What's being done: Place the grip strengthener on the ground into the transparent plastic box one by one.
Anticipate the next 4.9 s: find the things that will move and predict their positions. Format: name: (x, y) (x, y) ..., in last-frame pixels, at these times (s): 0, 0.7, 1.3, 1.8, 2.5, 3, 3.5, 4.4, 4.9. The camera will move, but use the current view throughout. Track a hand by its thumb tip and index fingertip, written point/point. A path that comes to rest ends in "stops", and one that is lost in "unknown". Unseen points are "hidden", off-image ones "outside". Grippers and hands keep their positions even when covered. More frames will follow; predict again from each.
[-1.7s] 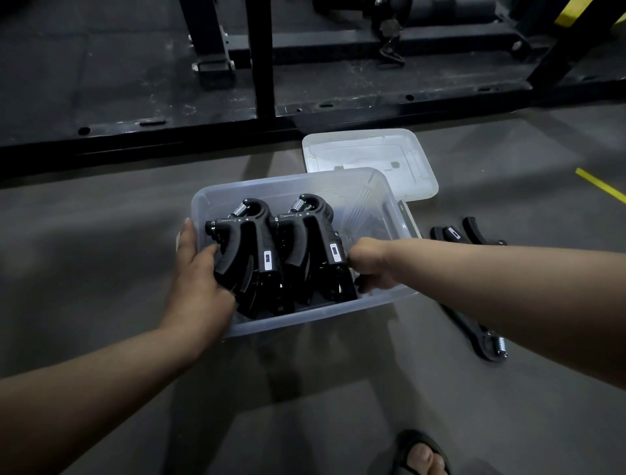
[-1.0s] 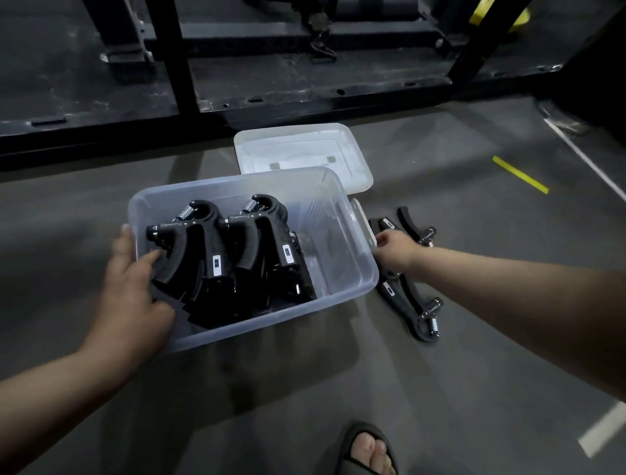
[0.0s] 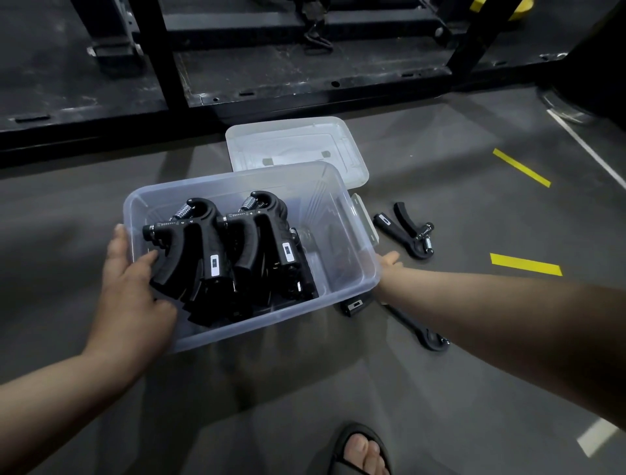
transparent plastic box: (252, 254) (254, 254) (253, 254) (256, 255) (257, 253) (255, 254) (255, 253) (270, 249) (272, 248)
black grip strengthener: (360, 300) (361, 299) (370, 310) (405, 227) (321, 235) (311, 258) (310, 261) (328, 258) (328, 258)
black grip strengthener: (408, 232) (408, 232) (408, 232) (408, 232) (408, 232) (408, 232) (408, 232) (407, 230) (400, 247)
left hand: (152, 299)/(152, 246) (155, 298)/(153, 248) (157, 296)/(158, 246) (161, 293)/(161, 245) (163, 292)/(162, 241) (162, 291)/(163, 241) (163, 293)/(163, 243) (174, 286)/(174, 238) (175, 287)/(176, 239)
right hand: (366, 270)/(376, 258) (346, 265)/(364, 259) (350, 279)/(380, 270) (404, 221)/(400, 222) (318, 235)/(316, 232) (313, 274)/(304, 279) (315, 281)/(309, 288) (393, 264)/(411, 242) (394, 274)/(402, 258)

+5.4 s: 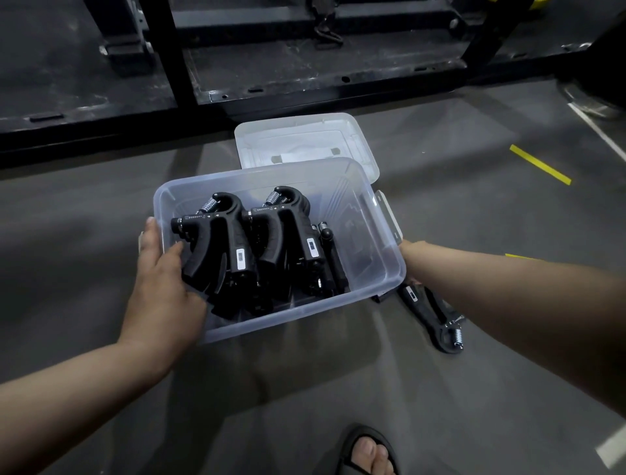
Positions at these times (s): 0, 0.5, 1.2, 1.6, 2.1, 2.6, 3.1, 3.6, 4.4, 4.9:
black grip strengthener: (391, 286) (399, 299) (452, 252) (463, 190) (356, 238) (347, 249) (347, 249) (347, 254) stops
left hand: (186, 283)/(188, 237) (194, 285)/(199, 234) (183, 289)/(201, 243) (189, 276)/(205, 237) (183, 272)/(189, 222) (185, 273)/(189, 218) (168, 255)/(168, 202) (214, 229)/(198, 196) (212, 236)/(188, 205) (211, 237)/(189, 205)
right hand: (385, 262)/(394, 257) (390, 260)/(425, 256) (448, 255)/(436, 243) (454, 199)/(436, 193) (348, 237)/(342, 236) (344, 252)/(353, 235) (345, 253)/(354, 239) (348, 267)/(356, 241) (357, 272)/(365, 288) (354, 270)/(343, 257)

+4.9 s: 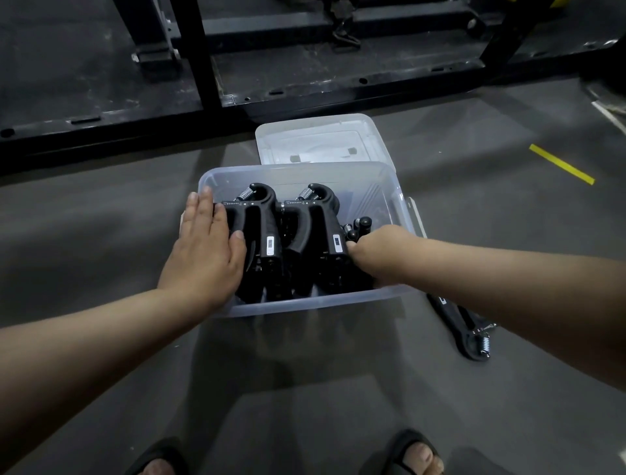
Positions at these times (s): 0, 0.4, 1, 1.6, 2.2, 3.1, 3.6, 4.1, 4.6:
right hand: (372, 264)/(361, 252) (372, 276)/(370, 273) (361, 235)/(359, 237) (362, 237)/(368, 215) (378, 251)/(376, 254) (363, 273)/(376, 268) (367, 228)/(369, 218) (355, 235)/(358, 225) (367, 233)/(368, 210)

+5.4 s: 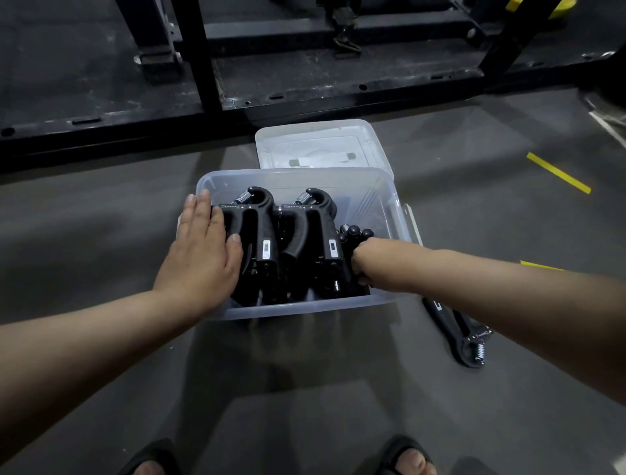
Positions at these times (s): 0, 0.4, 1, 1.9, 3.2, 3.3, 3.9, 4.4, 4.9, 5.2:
left hand: (234, 232)/(214, 202) (234, 232)/(214, 203) (234, 231)/(213, 202) (234, 231)/(213, 202) (235, 232)/(214, 201) (233, 231)/(214, 201) (347, 230)/(349, 233) (365, 224)/(362, 220) (357, 220)/(356, 221) (353, 225)/(350, 221)
right hand: (369, 274)/(375, 279) (359, 269)/(352, 261) (378, 231)/(371, 229) (377, 240)/(365, 235) (372, 253)/(370, 256) (374, 265)/(369, 266) (365, 264)/(367, 270) (383, 262)/(371, 267) (375, 258)/(371, 261) (383, 259)/(379, 258)

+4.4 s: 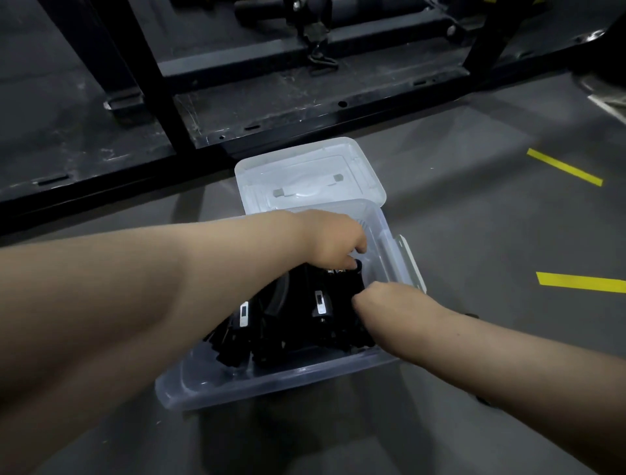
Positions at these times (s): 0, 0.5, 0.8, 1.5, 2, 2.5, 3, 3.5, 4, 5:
black grip strengthener: (482, 394) (482, 394) (482, 394) (482, 394) (482, 394) (482, 394) (482, 394) (477, 363) (474, 374) (352, 276)
left hand: (356, 264)/(353, 257) (347, 257)/(346, 260) (343, 264)/(339, 262) (352, 276)/(336, 266) (321, 253)/(311, 258) (258, 295)/(266, 250) (239, 299)/(248, 255) (245, 298)/(251, 257) (246, 297)/(250, 258) (207, 297)/(206, 261)
right hand: (380, 307)/(367, 315) (371, 304)/(366, 309) (380, 303)/(374, 307) (362, 315)/(358, 321) (358, 327)/(363, 327) (364, 316)/(360, 319) (363, 325)/(363, 329) (463, 361)/(468, 327) (454, 378)/(477, 318) (350, 279)/(348, 243)

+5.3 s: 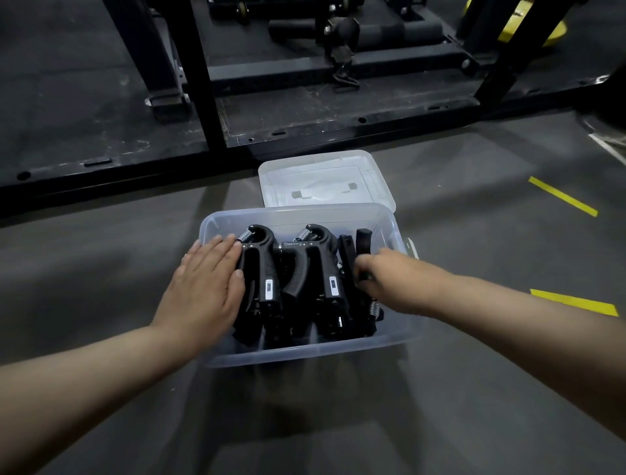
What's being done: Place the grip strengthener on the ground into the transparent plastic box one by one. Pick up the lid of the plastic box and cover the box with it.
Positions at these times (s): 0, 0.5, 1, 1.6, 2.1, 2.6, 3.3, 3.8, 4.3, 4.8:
transparent plastic box: (306, 283) (309, 282) (310, 282) (308, 282) (309, 282) (309, 281) (268, 305) (258, 314) (250, 322) (251, 323)
black grip strengthener: (362, 274) (379, 253) (379, 272) (359, 282) (356, 280) (311, 301) stops
left hand: (239, 271)/(236, 243) (239, 272)/(236, 244) (240, 272)/(237, 244) (240, 272)/(236, 245) (240, 271)/(237, 245) (230, 280)/(237, 242) (177, 319)/(178, 276) (160, 300)/(163, 262) (207, 240)/(210, 235) (214, 243)/(215, 237)
right hand: (361, 281)/(356, 274) (378, 267)/(375, 248) (359, 232)/(392, 258) (349, 286)/(360, 277) (350, 275)/(359, 274) (386, 274)/(375, 241) (344, 283)/(324, 254) (312, 265)/(304, 233) (341, 204)/(347, 205) (358, 218)/(381, 219)

